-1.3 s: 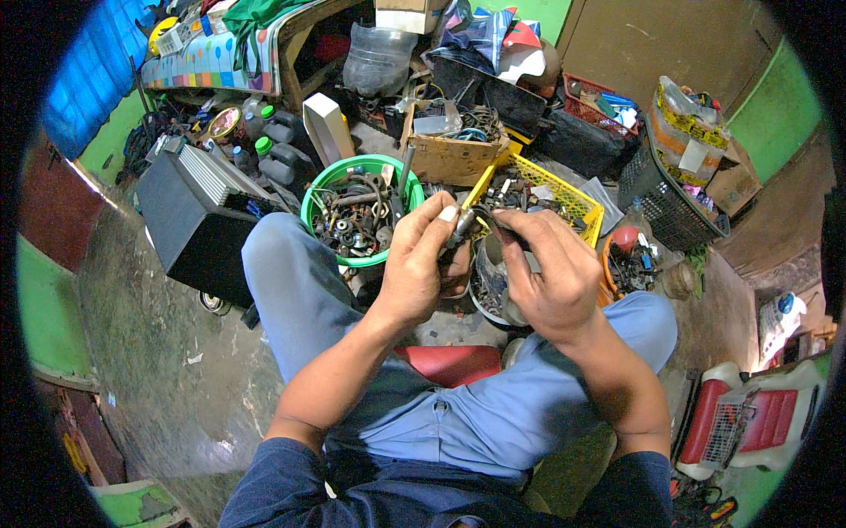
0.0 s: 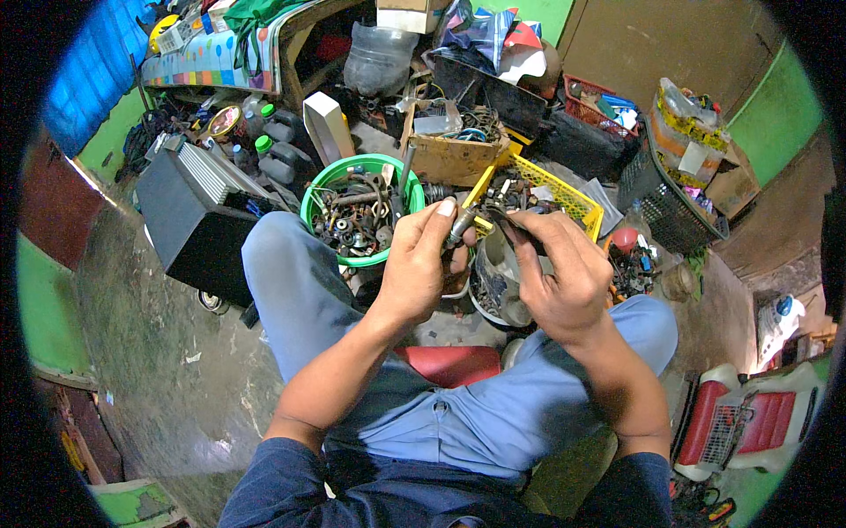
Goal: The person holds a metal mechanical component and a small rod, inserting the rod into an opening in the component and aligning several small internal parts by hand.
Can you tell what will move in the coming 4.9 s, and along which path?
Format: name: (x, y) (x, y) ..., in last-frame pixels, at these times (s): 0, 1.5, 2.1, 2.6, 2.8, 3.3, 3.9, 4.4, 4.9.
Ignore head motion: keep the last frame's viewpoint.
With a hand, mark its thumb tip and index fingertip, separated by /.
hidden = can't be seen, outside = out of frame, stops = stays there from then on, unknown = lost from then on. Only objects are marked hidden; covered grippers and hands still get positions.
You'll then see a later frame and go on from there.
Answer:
folded dark sandpaper: (509, 226) (487, 230) (491, 227) (504, 227) (502, 230) (503, 227) (500, 226) (504, 216) (497, 219)
left hand: (449, 200)/(468, 236) (452, 202)/(471, 246) (444, 198)/(463, 241) (454, 197)/(458, 246) (455, 199)/(459, 249) (458, 201)/(473, 243) (467, 212)/(469, 239) (446, 201)/(450, 222) (458, 211)/(453, 223)
right hand: (523, 243)/(522, 216) (502, 251)/(501, 218) (513, 254)/(508, 221) (519, 244)/(515, 216) (516, 245)/(512, 219) (518, 244)/(514, 215) (511, 244)/(509, 215) (516, 234)/(512, 209) (506, 236)/(502, 209)

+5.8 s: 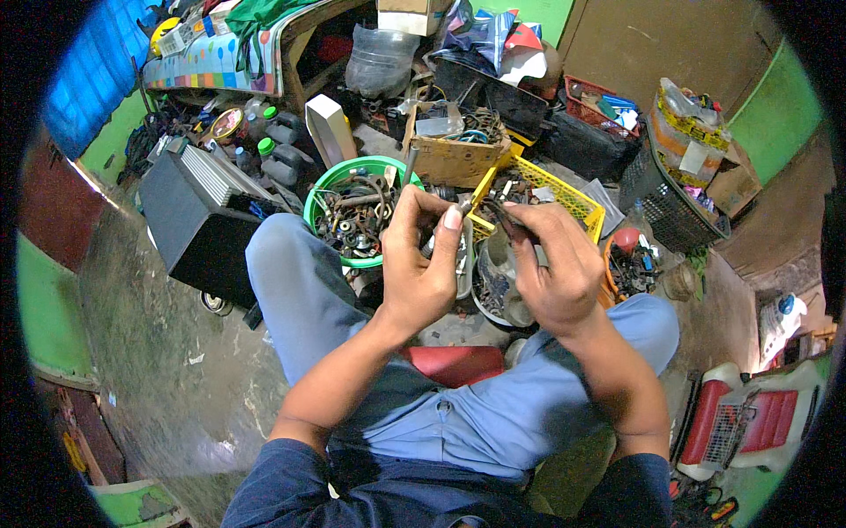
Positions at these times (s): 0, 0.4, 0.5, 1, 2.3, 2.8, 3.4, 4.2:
spark plug: (440, 230) (447, 237) (446, 237) (452, 236) (459, 248) stops
folded dark sandpaper: (512, 223) (504, 225) (503, 224) (506, 226) (527, 234) (523, 231) (527, 235) (550, 237)
left hand: (455, 211)/(447, 218) (466, 216)/(458, 219) (466, 215)/(458, 218) (474, 221)/(461, 217) (486, 234)/(471, 229) (486, 235)/(473, 232) stops
right hand: (521, 232)/(518, 205) (515, 237)/(512, 211) (513, 238)/(511, 212) (515, 238)/(511, 211) (517, 233)/(529, 224) (510, 233)/(524, 227) (510, 231)/(524, 229) (527, 222)/(540, 225)

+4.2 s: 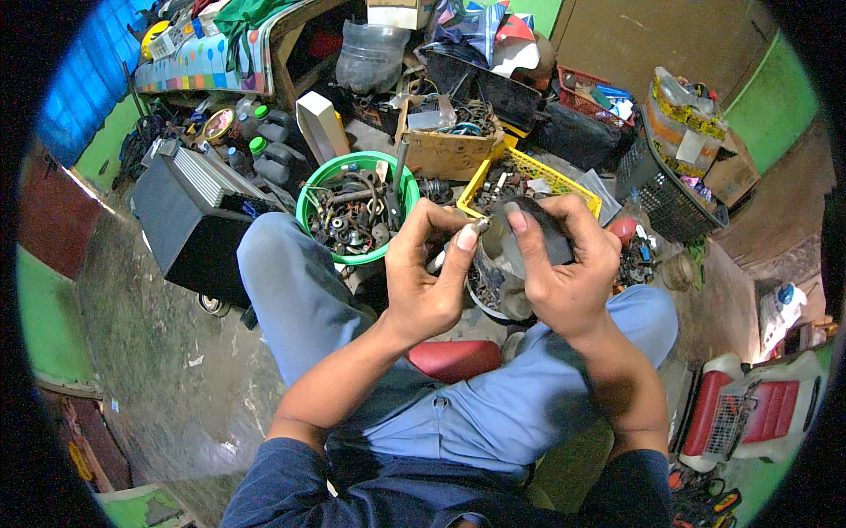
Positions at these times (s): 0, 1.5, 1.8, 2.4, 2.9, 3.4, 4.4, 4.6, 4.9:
spark plug: (449, 247) (461, 246) (461, 246) (460, 242) (458, 241) (467, 243) (480, 237) stops
folded dark sandpaper: (539, 230) (539, 245) (540, 246) (539, 247) (541, 246) (539, 246) (534, 239) stops
left hand: (473, 230)/(463, 232) (482, 239)/(466, 228) (483, 239)/(468, 225) (485, 234)/(466, 217) (485, 236)/(467, 221) (486, 241)/(467, 229) (490, 249)/(479, 238) stops

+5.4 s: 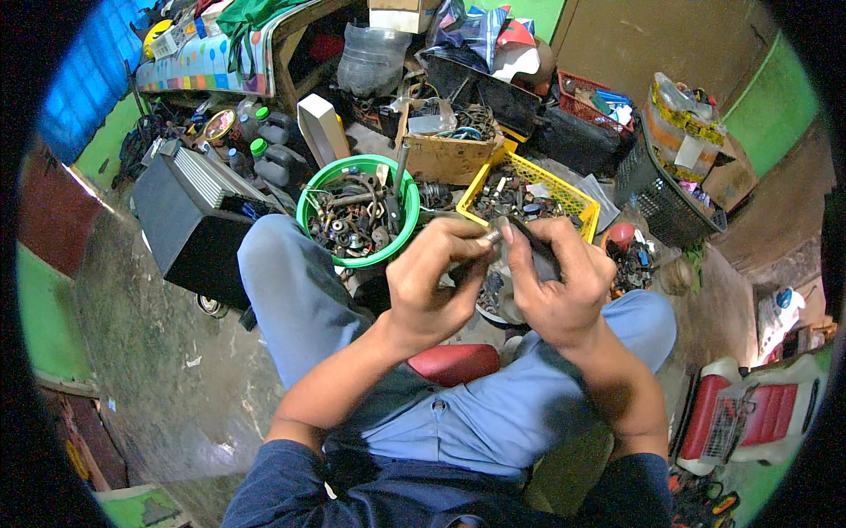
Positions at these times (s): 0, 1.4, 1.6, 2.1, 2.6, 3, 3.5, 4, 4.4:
spark plug: (482, 242) (488, 243) (486, 243) (487, 243) (472, 224) (472, 228) (470, 235) (474, 233) (454, 229)
folded dark sandpaper: (534, 243) (546, 246) (544, 248) (539, 238) (544, 206) (528, 216) (510, 215) (506, 232) (519, 208)
left hand: (484, 255)/(480, 245) (485, 252)/(479, 247) (484, 254)/(478, 247) (484, 254)/(481, 252) (482, 219)/(488, 209) (481, 220)/(483, 224) (474, 216)/(478, 229) (476, 217)/(472, 229) (448, 202)/(467, 220)
right hand: (510, 232)/(526, 235) (525, 227)/(541, 232) (524, 229)/(540, 236) (524, 218)/(539, 224) (537, 201)/(542, 194) (520, 214)/(525, 207) (516, 229)/(517, 210) (510, 236)/(505, 215) (520, 220)/(522, 196)

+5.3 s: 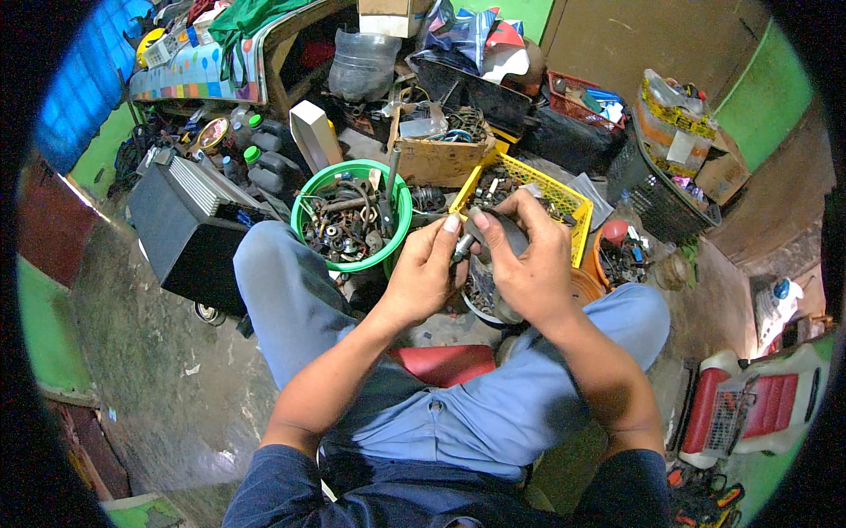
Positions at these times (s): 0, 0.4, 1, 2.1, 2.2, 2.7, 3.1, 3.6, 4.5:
spark plug: (461, 248) (466, 250) (465, 244) (388, 151) (385, 170) (398, 167) (425, 178) (430, 183) (431, 181)
folded dark sandpaper: (502, 234) (507, 225) (499, 229) (446, 138) (430, 134) (417, 158) (432, 151) (440, 157) (442, 167)
left hand: (451, 214)/(474, 245) (456, 217)/(476, 246) (457, 219)/(472, 249) (390, 157)/(399, 156) (382, 169)/(391, 168) (400, 173)/(404, 173) (422, 181)/(422, 178) (427, 184)/(426, 179) (430, 187)/(429, 180)
right hand: (485, 212)/(498, 218) (485, 212)/(504, 215) (487, 210)/(507, 212) (445, 127)/(438, 126) (430, 141)/(421, 138) (421, 171)/(421, 153) (436, 171)/(432, 145) (447, 169)/(440, 151) (450, 179)/(445, 157)

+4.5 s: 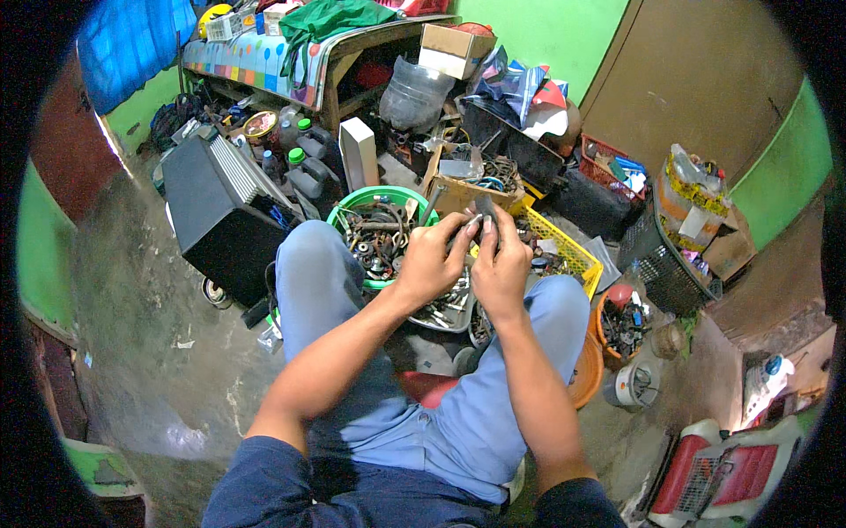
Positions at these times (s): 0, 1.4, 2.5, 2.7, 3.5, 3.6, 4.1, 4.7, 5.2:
spark plug: (473, 222) (469, 237) (474, 240) (478, 245) (482, 246) (481, 245) stops
folded dark sandpaper: (485, 211) (498, 234) stops
left hand: (472, 227)/(471, 220) (464, 225)/(464, 245) (476, 238)/(467, 244) (477, 243)/(469, 242) (484, 251)/(480, 248) (481, 246)/(477, 246) stops
right hand: (490, 223)/(489, 203) (480, 221)/(481, 235) (500, 226)/(482, 250) (499, 224)/(480, 246) stops

